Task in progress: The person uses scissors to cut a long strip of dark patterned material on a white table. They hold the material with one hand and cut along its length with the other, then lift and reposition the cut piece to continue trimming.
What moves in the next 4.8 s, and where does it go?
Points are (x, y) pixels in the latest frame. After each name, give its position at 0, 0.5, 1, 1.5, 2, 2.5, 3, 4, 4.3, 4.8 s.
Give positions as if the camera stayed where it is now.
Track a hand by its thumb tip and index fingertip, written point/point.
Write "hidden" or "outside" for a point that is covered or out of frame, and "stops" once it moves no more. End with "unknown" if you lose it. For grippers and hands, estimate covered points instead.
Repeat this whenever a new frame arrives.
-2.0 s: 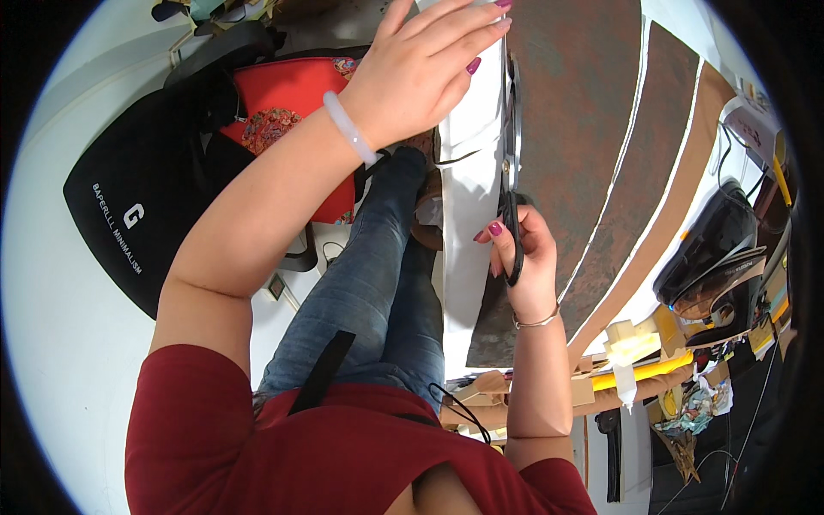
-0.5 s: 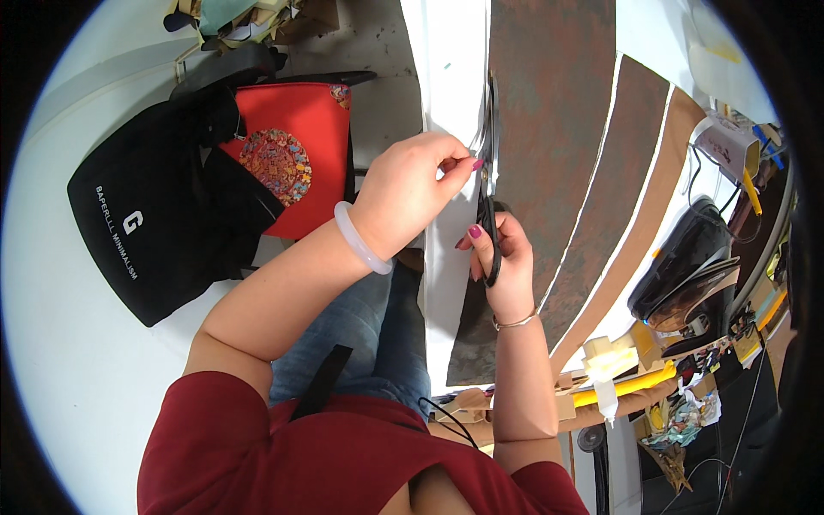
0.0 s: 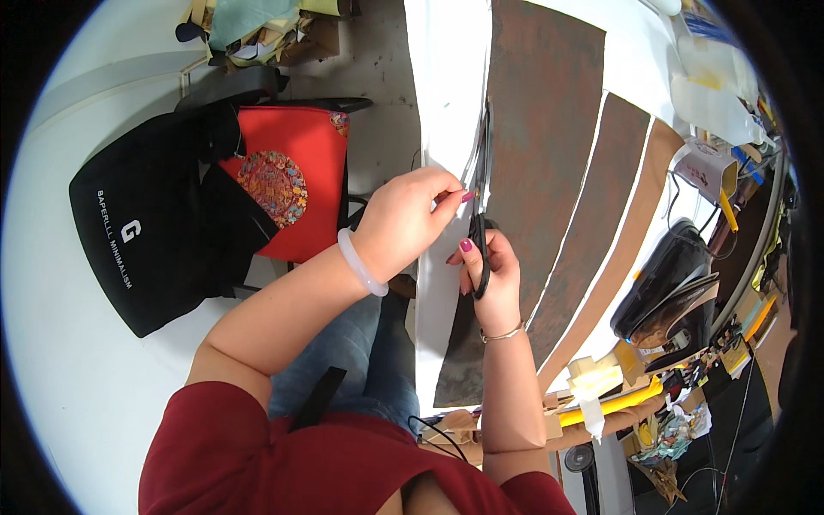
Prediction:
black scissors: (480, 196) (483, 182) (486, 161) (484, 156) (489, 143) (493, 128) (493, 127) (490, 129) (491, 119) (492, 114)
thin white backing offcut: (469, 174) (470, 167) (472, 170) (473, 169) (478, 163) (481, 160) (466, 100) (466, 100) (466, 100) (473, 90)
left hand: (458, 198)/(453, 194) (456, 199)/(455, 196) (459, 202)/(456, 199) (458, 200)/(455, 200) (455, 198)/(451, 200) (455, 199)/(452, 198) (463, 29)/(478, 7) (472, 15)/outside (472, 16)/outside (476, 23)/(485, 14)
right hand: (464, 240)/(465, 247) (467, 226)/(467, 233) (471, 206)/(471, 212) (470, 199)/(471, 209) (476, 187)/(475, 201) (482, 171)/(483, 191) (487, 171)/(479, 194) (475, 171)/(475, 193) (477, 162)/(477, 185) (476, 156)/(476, 181)

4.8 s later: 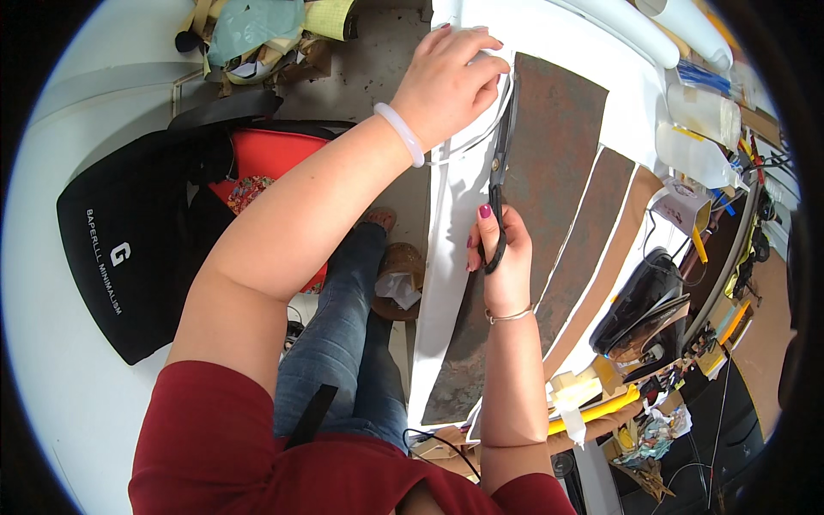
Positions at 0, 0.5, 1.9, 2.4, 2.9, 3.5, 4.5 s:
black scissors: (498, 165) (500, 161) (511, 132) (540, 295) (490, 457) (472, 455) (479, 484)
wide dark patterned fabric strip: (541, 206) (541, 206) (541, 206) (541, 206) (541, 206) (541, 206) (477, 274)
thin white backing offcut: (479, 136) (505, 98) (500, 110) (422, 140) (383, 312) hidden hidden
left hand: (492, 76)/(503, 68) (502, 116)/(486, 118) (494, 128)/(481, 124) (422, 202)/(412, 191) (384, 361)/(390, 360) (382, 348)/(385, 333) (455, 301)/(477, 263)
right hand: (483, 204)/(479, 225) (485, 200)/(483, 223) (497, 160)/(496, 188) (541, 326)/(511, 324) (491, 482)/(465, 467) (456, 464)/(447, 464) (462, 491)/(450, 490)

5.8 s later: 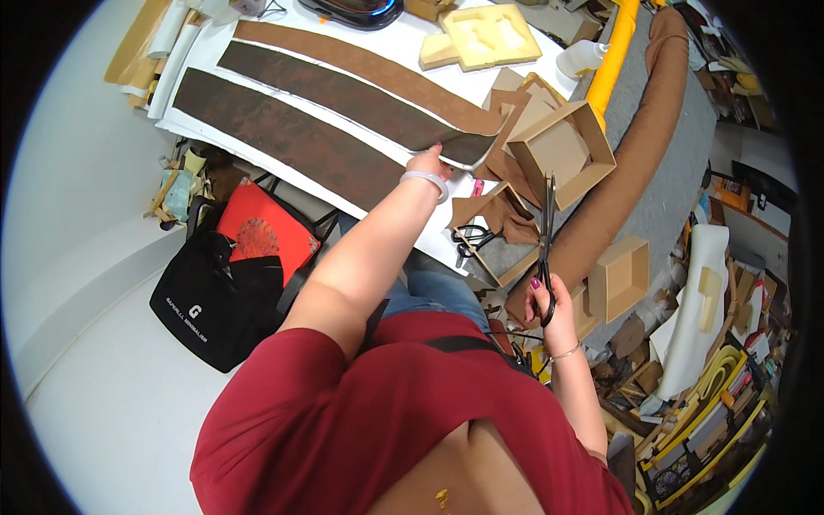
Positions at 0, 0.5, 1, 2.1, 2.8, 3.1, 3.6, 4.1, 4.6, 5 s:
black scissors: (545, 245) (515, 227) (523, 215) (484, 221) (472, 220) (462, 226) (480, 233) (474, 225) (474, 225) (456, 233)
wide dark patterned fabric strip: (290, 133) (290, 133) (290, 133) (290, 133) (264, 133) (280, 156) (285, 149) (270, 158) (291, 128) (304, 130)
dark and tan strips on white backing: (360, 84) (351, 102) (325, 89) (332, 108) (333, 93) stops
left hand: (437, 142)/(440, 150) (394, 173)/(397, 174) (361, 105)/(352, 108) (401, 186)/(404, 189) (308, 157)/(286, 140) (285, 156)/(269, 138) (314, 180)/(307, 189) (287, 191)/(290, 183) (350, 155)/(353, 152) (397, 159)/(405, 157)
right hand: (535, 279)/(532, 289) (511, 264)/(512, 274) (520, 244)/(520, 257) (489, 252)/(492, 263) (473, 248)/(474, 258) (459, 258)/(463, 268) (478, 264)/(482, 272) (476, 258)/(479, 267) (472, 254)/(472, 266) (444, 259)/(444, 270)

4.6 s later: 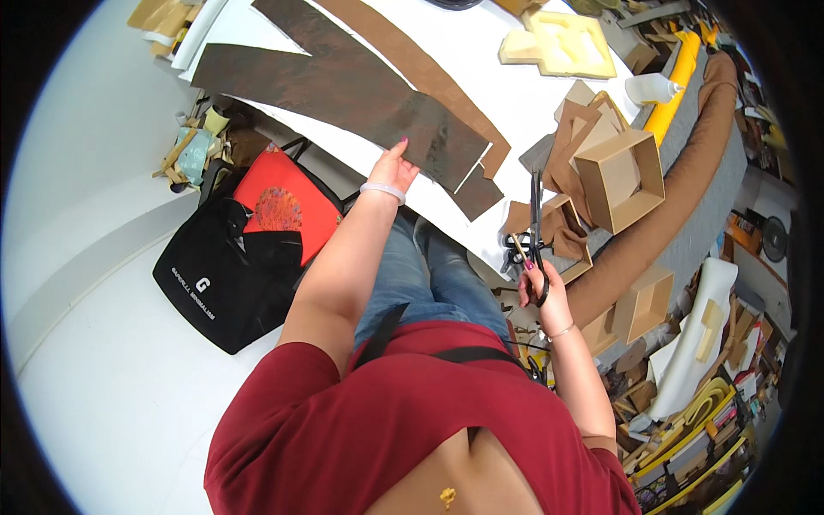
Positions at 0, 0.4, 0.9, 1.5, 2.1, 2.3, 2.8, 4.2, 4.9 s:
black scissors: (534, 234) (511, 238) (456, 236) (464, 232) (469, 233) (469, 233) (469, 228) (478, 219) (481, 217)
wide dark patterned fabric strip: (341, 97) (370, 91) (419, 101) (422, 105) (420, 107) (418, 107) (410, 109) (392, 115) (391, 118)
left hand: (405, 137)/(407, 134) (457, 150)/(463, 148) (469, 168)/(475, 176) (472, 170)/(477, 179) (474, 172)/(480, 181) (473, 172)/(480, 181) (471, 176)/(479, 183) (467, 192)/(472, 201) (467, 196)/(471, 210)
right hand: (529, 264)/(526, 275) (497, 264)/(495, 274) (430, 256)/(432, 266) (440, 253)/(440, 261) (442, 254)/(448, 267) (444, 255)/(449, 268) (445, 249)/(448, 261) (454, 240)/(456, 251) (461, 237)/(458, 249)

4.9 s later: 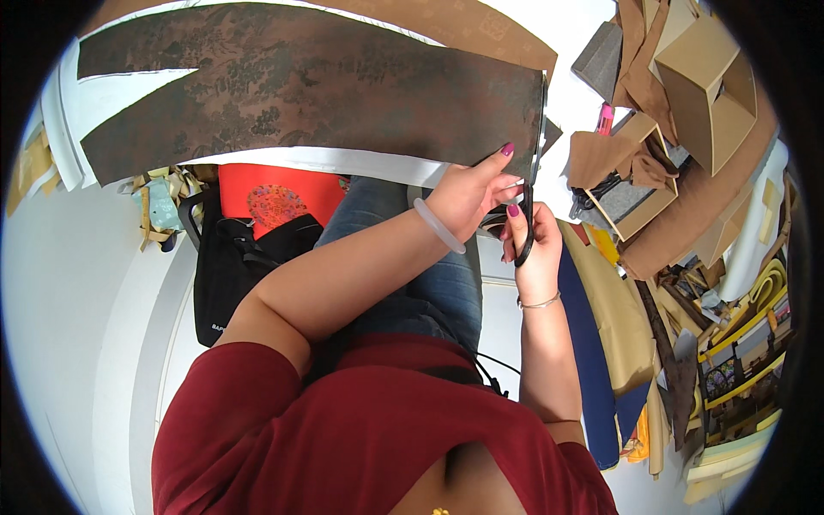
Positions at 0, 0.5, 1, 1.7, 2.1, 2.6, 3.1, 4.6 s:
black scissors: (533, 165) (536, 174) (537, 173) (536, 173) (541, 173) (552, 178) (563, 251) (600, 236)
wide dark patterned fabric strip: (328, 98) (328, 96) (327, 96) (329, 97) (327, 103) (322, 105) (325, 105) (220, 109)
left hand: (507, 147)/(515, 158) (507, 144)/(515, 151) (510, 144)/(516, 156) (511, 148)/(519, 154) (511, 161)/(520, 167) (509, 162)/(518, 166) (539, 210)/(536, 165) (215, 118)/(179, 101)
right hand: (514, 206)/(513, 219) (517, 215)/(515, 227) (514, 217)/(517, 224) (512, 217)/(516, 229) (517, 211)/(523, 225) (530, 216)/(529, 230) (540, 296)/(541, 300) (572, 285)/(582, 281)

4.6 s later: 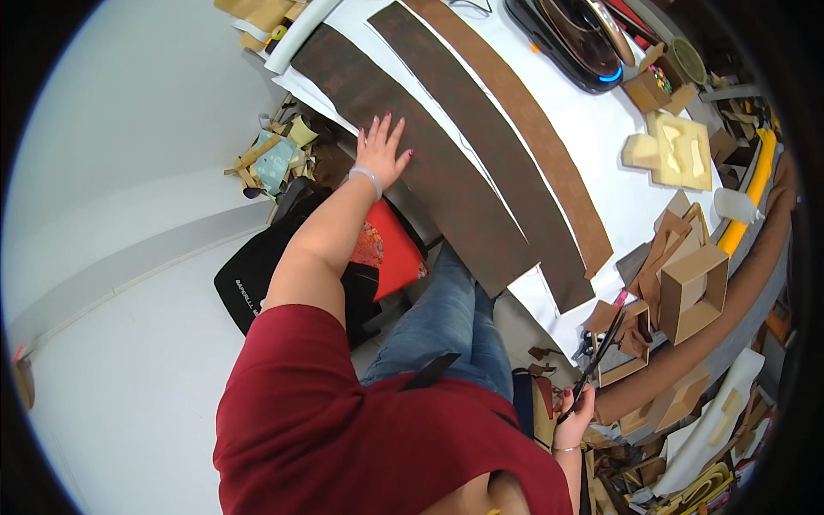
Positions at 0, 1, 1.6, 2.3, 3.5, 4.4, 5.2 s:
black scissors: (594, 362) (604, 316) (620, 316) (565, 308) (573, 215) (480, 90) (536, 107)
wide dark patterned fabric strip: (418, 152) (431, 169) (431, 169) (431, 169) (539, 141) (502, 53) (502, 53)
dark and tan strips on white backing: (502, 118) (502, 118) (520, 132) (544, 123) outside (197, 107) (238, 149)
left hand: (411, 153)/(404, 121) (464, 130)/(446, 91) (482, 128)/(440, 130) (503, 99)/(497, 102) (181, 56)/(222, 20) (87, 241)/(95, 196) (107, 240)/(127, 190)
right hand: (566, 389)/(571, 391) (576, 340)/(577, 345) (595, 340)/(600, 344) (556, 342)/(576, 335) (559, 241)/(577, 249) (472, 120)/(487, 128) (496, 152)/(523, 159)

